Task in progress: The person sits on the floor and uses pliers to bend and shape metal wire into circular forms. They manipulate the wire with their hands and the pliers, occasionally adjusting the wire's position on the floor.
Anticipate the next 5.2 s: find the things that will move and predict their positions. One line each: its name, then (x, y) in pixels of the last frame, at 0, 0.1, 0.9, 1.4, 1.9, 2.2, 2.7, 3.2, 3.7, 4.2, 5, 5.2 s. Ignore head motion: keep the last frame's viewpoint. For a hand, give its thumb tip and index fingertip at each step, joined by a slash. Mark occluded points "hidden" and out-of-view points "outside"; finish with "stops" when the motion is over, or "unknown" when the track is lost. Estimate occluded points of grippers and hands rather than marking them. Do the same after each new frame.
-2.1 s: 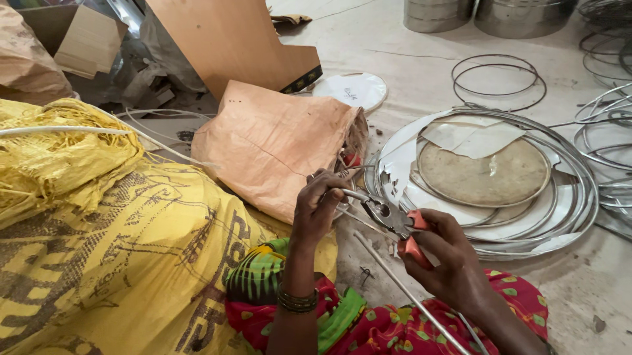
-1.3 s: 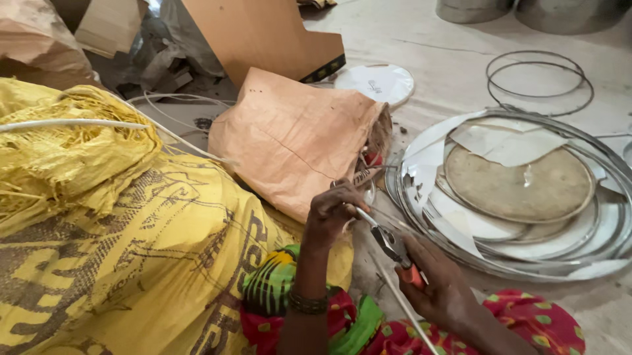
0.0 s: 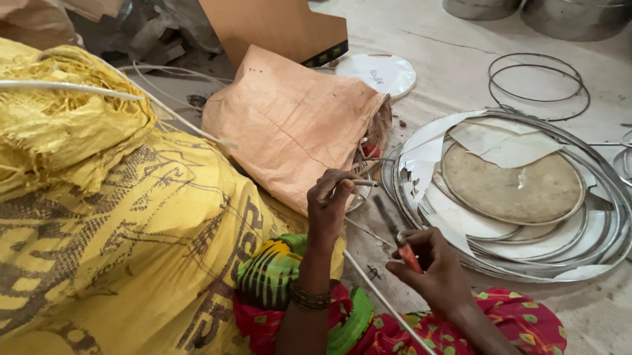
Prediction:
red-handled pliers: (402, 245) (408, 243) (410, 229) (407, 228) (410, 229) (413, 234) (405, 243) (405, 246) (459, 226) (582, 237) (545, 289) (541, 288)
open silver metal wire hoop: (360, 227) (359, 228) (359, 225) (359, 225) (361, 224) (368, 224) (366, 223) (366, 227) (380, 235) (428, 246) (459, 227) (461, 226)
left hand: (351, 180)/(356, 177) (351, 180)/(355, 176) (356, 181)/(361, 178) (359, 182)/(364, 179) (360, 184)/(366, 180) (370, 189)/(374, 187) (364, 194)/(372, 194) (359, 196)/(366, 197) (351, 182)/(357, 179) (435, 173)/(435, 166) (531, 261)/(534, 260) (537, 260)/(543, 246)
right hand: (391, 265)/(408, 241) (396, 257)/(412, 245) (396, 262)/(397, 232) (395, 253)/(400, 232) (402, 243)/(424, 229) (398, 240)/(413, 200) (391, 257)/(391, 230) (394, 265)/(385, 234) (438, 236)/(456, 211) (539, 234)/(548, 214) (523, 281)/(524, 277) (519, 279)/(520, 277)

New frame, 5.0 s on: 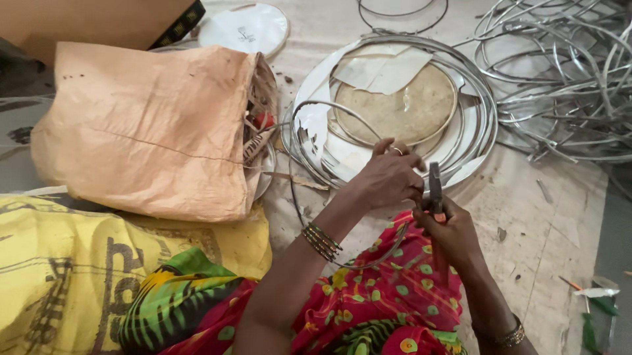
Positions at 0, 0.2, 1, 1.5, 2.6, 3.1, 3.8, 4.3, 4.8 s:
red-handled pliers: (437, 213) (435, 212) (440, 236) (433, 269) (332, 292) (290, 301) (268, 322) (248, 348) (256, 345)
open silver metal wire hoop: (348, 185) (348, 184) (337, 178) (332, 163) (225, 145) (135, 170) (53, 217) (53, 248) (72, 240)
left hand: (416, 195)/(418, 193) (416, 198)/(417, 181) (348, 221)/(346, 207) (335, 189)/(346, 185) (155, 224)/(187, 198) (102, 253)/(140, 218) (58, 299)/(84, 261) (40, 348)/(64, 303) outside/(65, 311)
right hand: (417, 213)/(420, 207) (415, 211)/(417, 207) (426, 223)/(423, 226) (425, 263)/(416, 256) (333, 309)/(312, 290) (286, 316)/(272, 299) (267, 337)/(257, 326) outside outside

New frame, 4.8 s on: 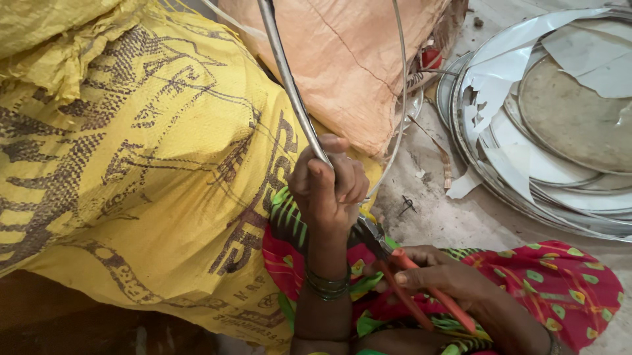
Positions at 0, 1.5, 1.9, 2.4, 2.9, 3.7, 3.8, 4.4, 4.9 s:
red-handled pliers: (398, 264) (481, 263) (484, 259) (519, 271) (523, 306) (549, 307) (549, 306) (549, 306) (540, 312)
open silver metal wire hoop: (334, 84) (505, 119) (506, 112) (511, 124) (464, 156) (466, 152) (465, 152) (461, 156) (462, 159)
left hand: (313, 168)/(341, 142) (479, 153)/(476, 150) (479, 179)/(487, 195) (499, 198)/(522, 214) (550, 238)/(548, 252) (547, 236)/(532, 243) (545, 236)/(530, 242) (544, 238)/(530, 240) (548, 237)/(537, 234)
right hand: (399, 279)/(377, 268) (479, 267)/(463, 256) (484, 262)/(464, 251) (520, 281)/(492, 264) (521, 312)/(494, 303) (541, 306)/(529, 309) (542, 304)/(530, 308) (532, 296)/(531, 299) (521, 306)/(528, 318)

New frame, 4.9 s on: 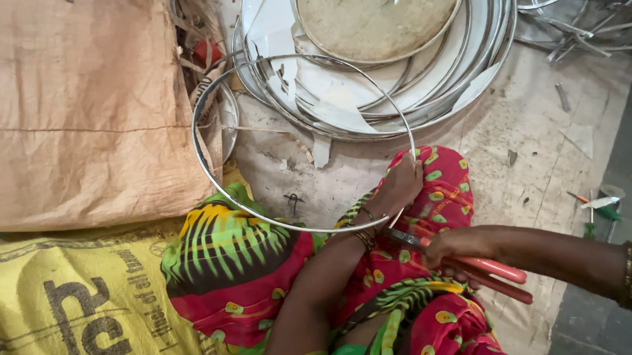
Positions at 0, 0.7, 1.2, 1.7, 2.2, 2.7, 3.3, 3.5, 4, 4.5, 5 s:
red-handled pliers: (446, 257) (447, 267) (444, 268) (438, 271) (428, 269) (430, 275) (535, 241) (560, 230) (545, 218) (507, 208) (471, 217)
open silver metal wire hoop: (304, 143) (300, 143) (300, 142) (301, 140) (309, 130) (324, 137) (325, 128) (318, 110) (274, 147) (192, 173) (363, 174)
left hand: (420, 161)/(413, 158) (419, 162)/(412, 167) (419, 163)/(411, 169) (420, 165)/(414, 170) (427, 160)/(420, 179) (448, 151)/(451, 165) (438, 151)/(453, 160) (421, 128)/(426, 141) (336, 134)/(366, 126) (94, 206)/(130, 180) (361, 175)/(342, 156)
right hand: (430, 264)/(441, 269) (435, 280)/(433, 277) (435, 280)/(430, 276) (433, 285)/(412, 272) (427, 287)/(401, 264) (428, 294)/(404, 258) (507, 272)/(493, 231) (538, 250)/(529, 208) (535, 225)/(521, 193) (498, 213)/(485, 183) (454, 229)/(459, 193)

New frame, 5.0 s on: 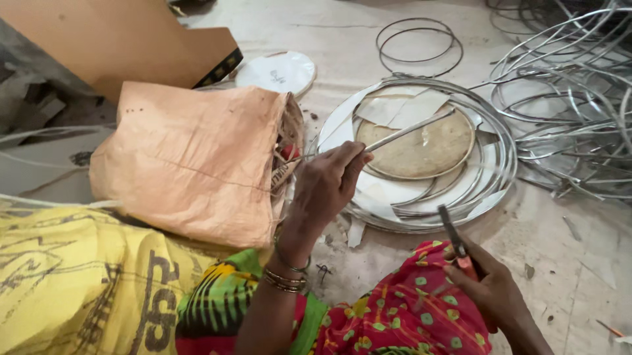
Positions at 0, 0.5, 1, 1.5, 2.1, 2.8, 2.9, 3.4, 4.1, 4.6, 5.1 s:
red-handled pliers: (464, 262) (474, 286) (432, 239) (369, 212) (352, 205) (333, 190) (324, 200) (303, 198) (301, 194) stops
open silver metal wire hoop: (365, 158) (331, 198) (326, 226) (308, 211) (283, 180) (292, 200) (284, 198) (271, 199) (262, 200) stops
left hand: (363, 154)/(358, 152) (288, 174)/(289, 170) (311, 201)/(295, 186) (311, 194)/(295, 185) (278, 160)/(265, 161) (254, 173)/(239, 185) (250, 171)/(236, 184) (247, 166)/(239, 184) (250, 161)/(243, 180) (251, 159)/(245, 179) (251, 159)/(248, 177)
right hand: (449, 270)/(454, 244) (461, 310)/(460, 284) (423, 255)/(418, 244) (365, 229)/(356, 214) (346, 225)/(348, 212) (334, 210)/(334, 201) (322, 218)/(323, 205) (303, 228)/(305, 205) (298, 226)/(298, 203) (296, 224)/(293, 201) (289, 204)/(300, 171)

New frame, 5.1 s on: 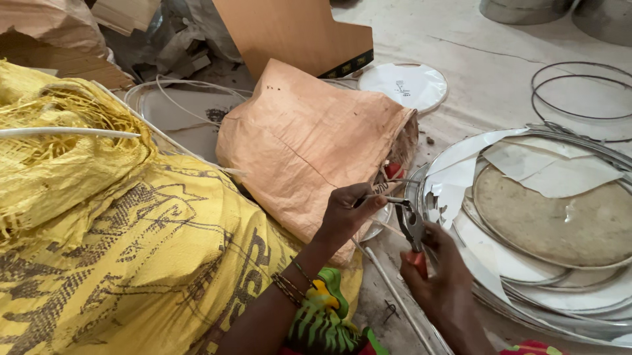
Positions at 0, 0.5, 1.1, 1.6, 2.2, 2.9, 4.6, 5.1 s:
red-handled pliers: (416, 251) (408, 250) (403, 269) (407, 278) (412, 286) (446, 282) outside outside
open silver metal wire hoop: (375, 237) (379, 238) (373, 246) (373, 246) (370, 250) (387, 265) (383, 297) hidden
left hand: (382, 198)/(370, 212) (388, 201)/(370, 213) (390, 212)/(368, 223) (393, 215)/(367, 224) (389, 218)/(370, 224) (383, 220)/(363, 224) (351, 233)/(345, 231) unknown
right hand: (402, 258)/(428, 230) (389, 245)/(412, 242) (382, 271)/(399, 257) (379, 288)/(390, 264) (394, 305)/(395, 287) (424, 288)/(415, 251) outside outside

